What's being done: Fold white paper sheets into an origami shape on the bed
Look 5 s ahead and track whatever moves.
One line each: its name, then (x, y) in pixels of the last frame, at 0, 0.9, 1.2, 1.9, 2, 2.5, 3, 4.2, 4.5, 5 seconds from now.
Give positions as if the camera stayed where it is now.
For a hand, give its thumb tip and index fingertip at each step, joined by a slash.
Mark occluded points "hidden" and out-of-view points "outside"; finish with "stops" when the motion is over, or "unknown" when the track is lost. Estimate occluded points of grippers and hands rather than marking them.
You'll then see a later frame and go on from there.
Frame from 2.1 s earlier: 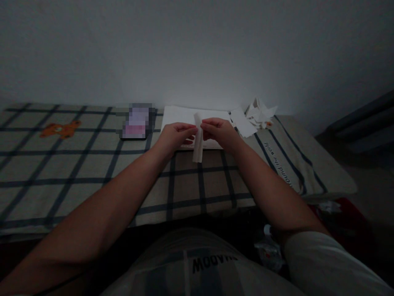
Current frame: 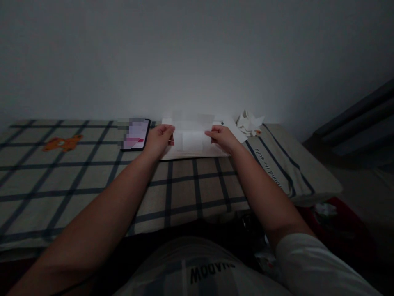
creased white paper sheet: (192, 132) (195, 149) (194, 148) (194, 143) (194, 141) (193, 151) (195, 139) (190, 140) (193, 138) (193, 135)
left hand: (176, 129)/(175, 131) (193, 146)/(190, 151) (191, 145)/(187, 150) (185, 139)/(181, 142) (184, 138)/(183, 141) (191, 144)/(189, 146) (187, 135)/(185, 138) (179, 129)/(179, 132) (177, 131)/(175, 131) (176, 132)/(174, 128)
right hand: (204, 133)/(209, 135) (205, 137)/(201, 136) (204, 130)/(199, 127) (204, 133)/(205, 136) (205, 132)/(206, 134) (200, 136)/(201, 136) (201, 131)/(202, 137) (206, 133)/(210, 137) (207, 132)/(212, 134) (209, 131)/(209, 128)

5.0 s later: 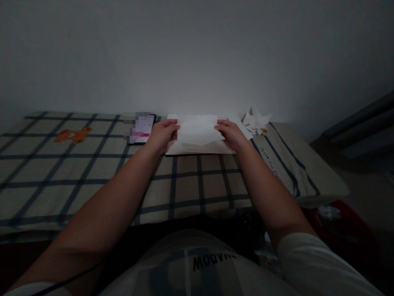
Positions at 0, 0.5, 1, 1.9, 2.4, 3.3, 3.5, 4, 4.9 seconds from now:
creased white paper sheet: (198, 131) (199, 132) (200, 131) (194, 138) (198, 160) (200, 154) (200, 154) (200, 155) (196, 142)
left hand: (181, 127)/(179, 123) (186, 127)/(184, 129) (179, 128)/(183, 128) (186, 127)/(184, 131) (196, 145)/(186, 149) (195, 141)/(190, 146) (195, 142)/(190, 147) (195, 141)/(192, 146) (190, 132)/(185, 137)
right hand: (214, 128)/(214, 124) (212, 128)/(216, 129) (218, 127)/(214, 126) (209, 135)/(205, 127) (198, 146)/(203, 150) (201, 140)/(205, 143) (201, 140)/(206, 143) (199, 142)/(207, 144) (202, 138)/(207, 142)

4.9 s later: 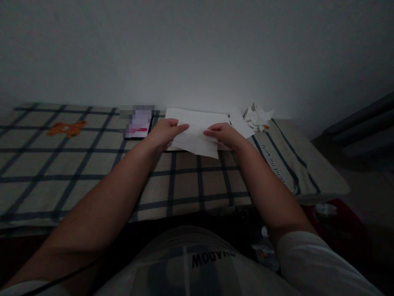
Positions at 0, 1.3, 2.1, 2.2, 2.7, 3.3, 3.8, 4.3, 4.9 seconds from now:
creased white paper sheet: (196, 138) (195, 155) (195, 149) (195, 149) (196, 151) (197, 154) (199, 143) (206, 141) (198, 146)
left hand: (189, 127)/(184, 132) (196, 140)/(194, 142) (192, 134)/(191, 138) (193, 135)/(191, 138) (192, 137)/(192, 139) (194, 139)/(195, 141) (190, 132)/(188, 135) (185, 133)/(186, 135) (192, 135)/(186, 139)
right hand: (202, 133)/(207, 138) (198, 139)/(197, 141) (205, 131)/(208, 134) (204, 132)/(210, 136) (204, 135)/(207, 134) (201, 137)/(202, 138) (207, 128)/(208, 128) (211, 125)/(210, 125) (205, 138)/(210, 140)

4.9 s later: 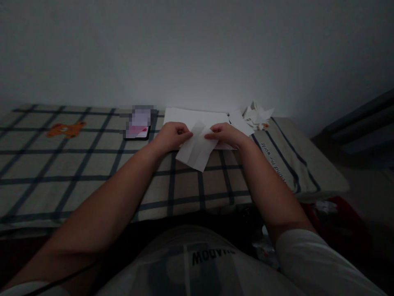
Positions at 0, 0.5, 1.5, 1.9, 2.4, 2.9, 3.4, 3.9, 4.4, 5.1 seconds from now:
creased white paper sheet: (198, 146) (197, 139) (196, 138) (194, 141) (194, 135) (187, 128) (187, 128) (193, 130) (193, 130) (184, 123)
left hand: (192, 135)/(186, 139) (192, 130)/(183, 138) (197, 130)/(190, 137) (197, 135)/(192, 138) (195, 130)/(191, 134) (188, 120)/(186, 123) (188, 121)/(186, 123) (195, 130)/(193, 130) (194, 129)/(192, 129) (186, 122)/(183, 122)
right hand: (204, 138)/(210, 139) (205, 128)/(208, 125) (199, 131)/(204, 134) (200, 128)/(208, 133) (197, 133)/(203, 139) (196, 142)/(202, 140) (196, 135)/(203, 142) (201, 128)/(204, 137) (201, 130)/(204, 135) (195, 145)/(193, 128)

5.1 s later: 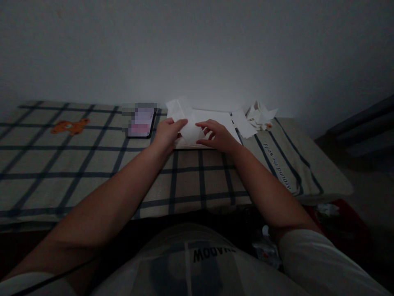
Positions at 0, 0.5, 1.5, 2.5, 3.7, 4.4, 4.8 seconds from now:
creased white paper sheet: (186, 122) (190, 122) (194, 124) stops
left hand: (189, 121)/(185, 121) (190, 123)/(188, 124) (196, 125)/(195, 126) (196, 129)/(193, 130) stops
right hand: (197, 144)/(195, 126) (203, 132)/(197, 126) (206, 125)/(209, 127) (205, 126)/(211, 129) stops

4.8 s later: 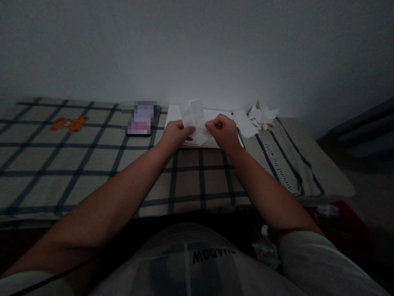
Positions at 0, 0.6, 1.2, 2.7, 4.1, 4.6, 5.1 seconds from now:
creased white paper sheet: (195, 123) (193, 124) (193, 126) (197, 135) (198, 147) stops
left hand: (196, 129)/(196, 130) (198, 131)/(193, 128) (193, 128)/(191, 123) (194, 130)/(191, 135) (199, 136)/(195, 146) (200, 138)/(197, 146) (201, 136)/(193, 146)
right hand: (207, 124)/(212, 128) (205, 125)/(210, 130) (204, 130)/(204, 123) (203, 127)/(206, 129) (202, 130)/(204, 135) (205, 131)/(200, 132) (202, 129)/(202, 132)

